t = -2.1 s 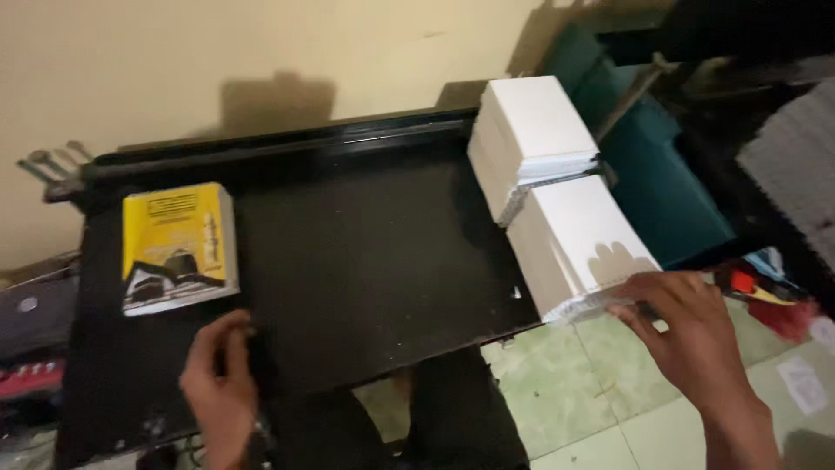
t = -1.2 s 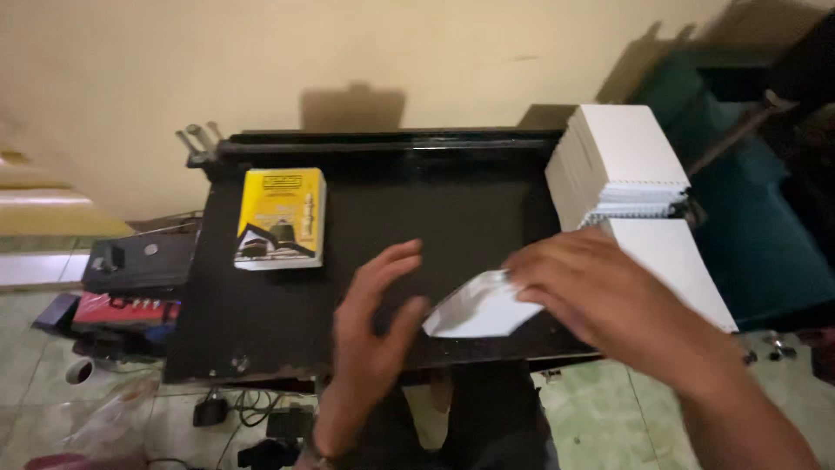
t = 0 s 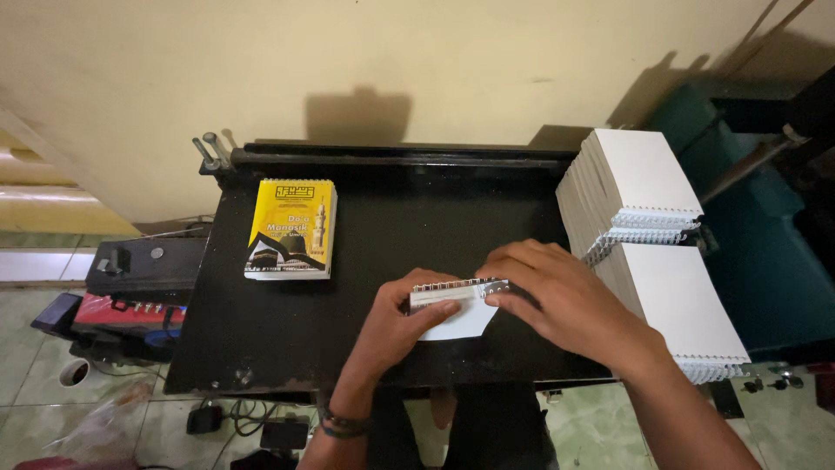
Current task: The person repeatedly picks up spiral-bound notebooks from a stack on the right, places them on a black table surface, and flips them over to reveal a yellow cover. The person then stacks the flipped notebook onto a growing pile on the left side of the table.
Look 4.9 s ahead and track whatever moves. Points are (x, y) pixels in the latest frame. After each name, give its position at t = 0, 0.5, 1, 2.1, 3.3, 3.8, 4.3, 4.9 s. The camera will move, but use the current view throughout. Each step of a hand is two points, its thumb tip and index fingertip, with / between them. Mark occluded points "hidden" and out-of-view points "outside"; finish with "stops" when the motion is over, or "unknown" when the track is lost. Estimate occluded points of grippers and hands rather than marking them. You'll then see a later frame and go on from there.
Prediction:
spiral notebook with yellow cover and white back: (455, 309) (465, 286) (459, 291) (449, 207) stops
left hand: (457, 307)/(460, 292) (439, 308)/(436, 277) (454, 339)/(415, 285) (443, 245)/(420, 202) stops
right hand: (489, 297)/(478, 279) (488, 228)/(477, 220) (499, 292)/(498, 277) (457, 250)/(478, 209) stops

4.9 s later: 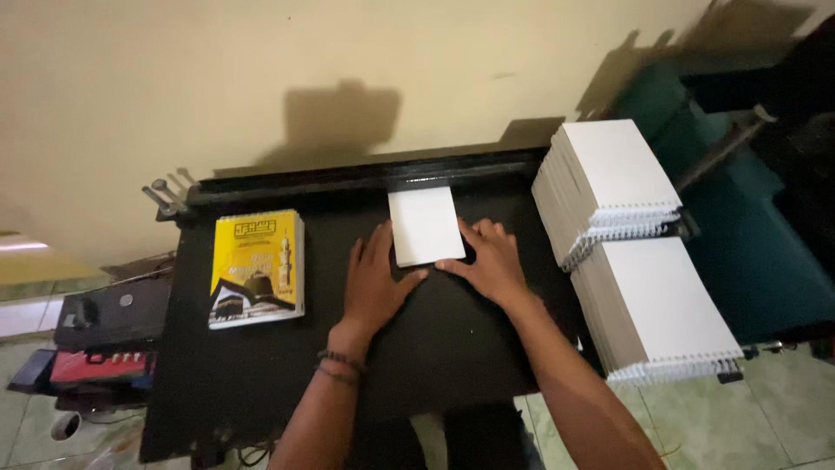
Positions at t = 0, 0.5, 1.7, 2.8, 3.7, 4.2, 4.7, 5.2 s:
spiral notebook with yellow cover and white back: (425, 226) (420, 293) (419, 303) (421, 311) (429, 292) (279, 271) (241, 266) (241, 265)
left hand: (424, 268)/(389, 223) (400, 266)/(380, 248) (418, 327)/(417, 300) (392, 319)/(379, 294) (382, 321)/(388, 285) (251, 297)/(232, 286) (204, 317)/(191, 299) (237, 324)/(202, 296)
right hand: (438, 266)/(455, 222) (438, 267)/(450, 248) (429, 325)/(448, 256) (462, 309)/(456, 285) (459, 295)/(456, 262) (307, 263)/(314, 234) (281, 257)/(299, 233) (281, 259)/(291, 228)

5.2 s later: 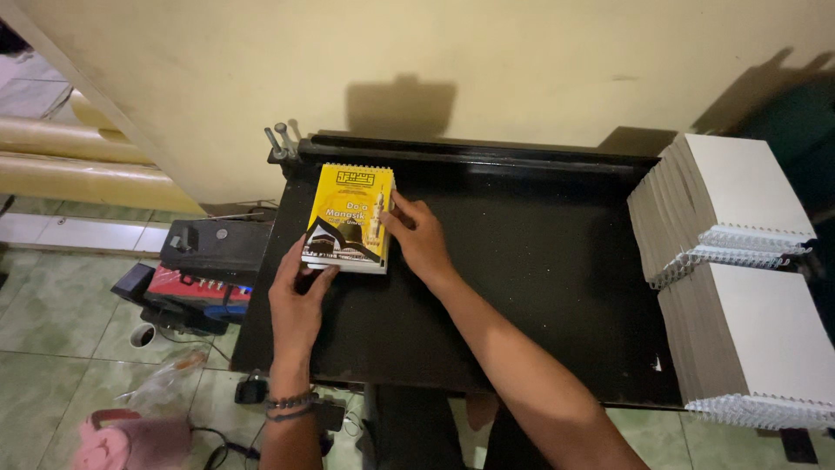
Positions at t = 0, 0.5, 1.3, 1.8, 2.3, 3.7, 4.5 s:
spiral notebook with yellow cover and white back: (776, 334) (776, 334) (776, 334) (776, 334) (776, 334) (576, 322) (529, 312)
left hand: (335, 268)/(310, 237) (336, 269)/(307, 237) (347, 271)/(318, 233) (341, 275)/(314, 233) (312, 281)/(292, 244) (496, 327)/(497, 291) (543, 306)/(543, 275)
right hand: (379, 219)/(391, 193) (386, 220)/(394, 199) (354, 268)/(388, 248) (350, 287)/(394, 245) (498, 349)/(494, 316) (642, 328)/(637, 316) (564, 301)/(560, 282)

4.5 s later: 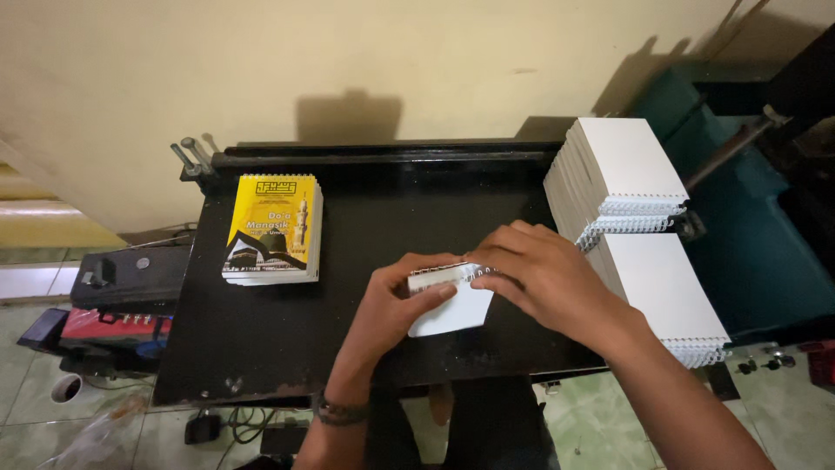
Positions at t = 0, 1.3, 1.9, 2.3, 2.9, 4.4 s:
spiral notebook with yellow cover and white back: (450, 299) (448, 272) (438, 251) (430, 206) stops
left hand: (456, 290)/(456, 261) (416, 298)/(392, 268) (427, 298)/(404, 251) (424, 240)/(399, 202) stops
right hand: (473, 283)/(469, 266) (469, 231)/(476, 216) (447, 300)/(471, 250) (438, 243)/(460, 200) (440, 244)/(460, 203) (443, 243)/(465, 206)

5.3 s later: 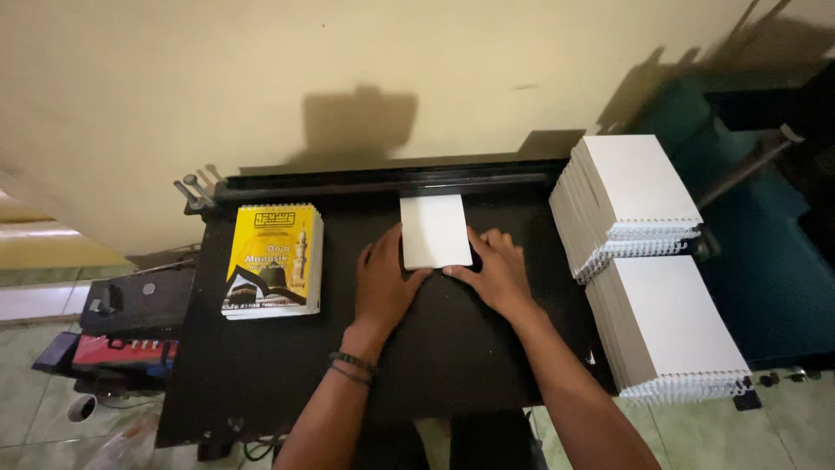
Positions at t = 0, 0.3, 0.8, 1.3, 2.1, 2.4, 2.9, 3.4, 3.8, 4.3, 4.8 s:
spiral notebook with yellow cover and white back: (434, 231) (435, 232) (440, 312) (447, 336) (434, 310) (413, 309) (422, 320) (423, 321) (427, 321) (433, 321) (420, 320)
left hand: (432, 267)/(400, 224) (426, 280)/(392, 232) (411, 296)/(394, 272) (419, 330)/(401, 300) (425, 346)/(414, 317) (399, 345)/(378, 304) (413, 345)/(372, 310) (394, 334)/(369, 299) (399, 336)/(395, 311) (399, 343)/(392, 332) (387, 336)/(375, 299)
right hand: (445, 268)/(466, 229) (448, 274)/(467, 244) (467, 290)/(482, 269) (469, 337)/(463, 312) (473, 306)/(482, 266) (552, 277)/(554, 263) (475, 325)/(468, 297) (471, 318)/(475, 291) (471, 321)/(471, 302) (480, 316)/(477, 294) (446, 310)/(428, 290)

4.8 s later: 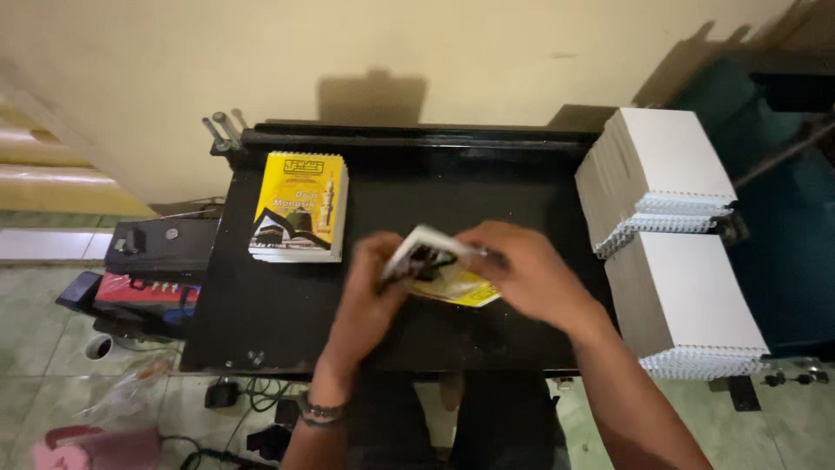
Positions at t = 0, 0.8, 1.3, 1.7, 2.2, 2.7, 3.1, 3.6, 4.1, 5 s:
spiral notebook with yellow cover and white back: (444, 269) (297, 190) (298, 196) (296, 198) (295, 197) (297, 198) (288, 202) (289, 200) (286, 207) (286, 207)
spiral notebook with white back: (701, 290) (701, 290) (701, 290) (701, 290) (701, 290) (701, 290) (701, 290) (701, 290) (701, 290) (757, 271)
left hand: (410, 282)/(400, 246) (259, 230)/(251, 206) (265, 262)/(247, 234) (263, 258)/(248, 235) (251, 260)/(238, 229) (270, 195)/(273, 187) (250, 184)/(269, 215) (250, 198)/(279, 220) (197, 283)/(216, 274) (395, 315)/(411, 314)
right hand: (471, 260)/(454, 241) (332, 159)/(343, 135) (332, 165)/(339, 148) (328, 170)/(335, 152) (337, 175)/(347, 158) (301, 194)/(329, 179) (295, 195)/(327, 202) (307, 214)/(325, 208) (518, 328)/(507, 307) (799, 298)/(807, 290)

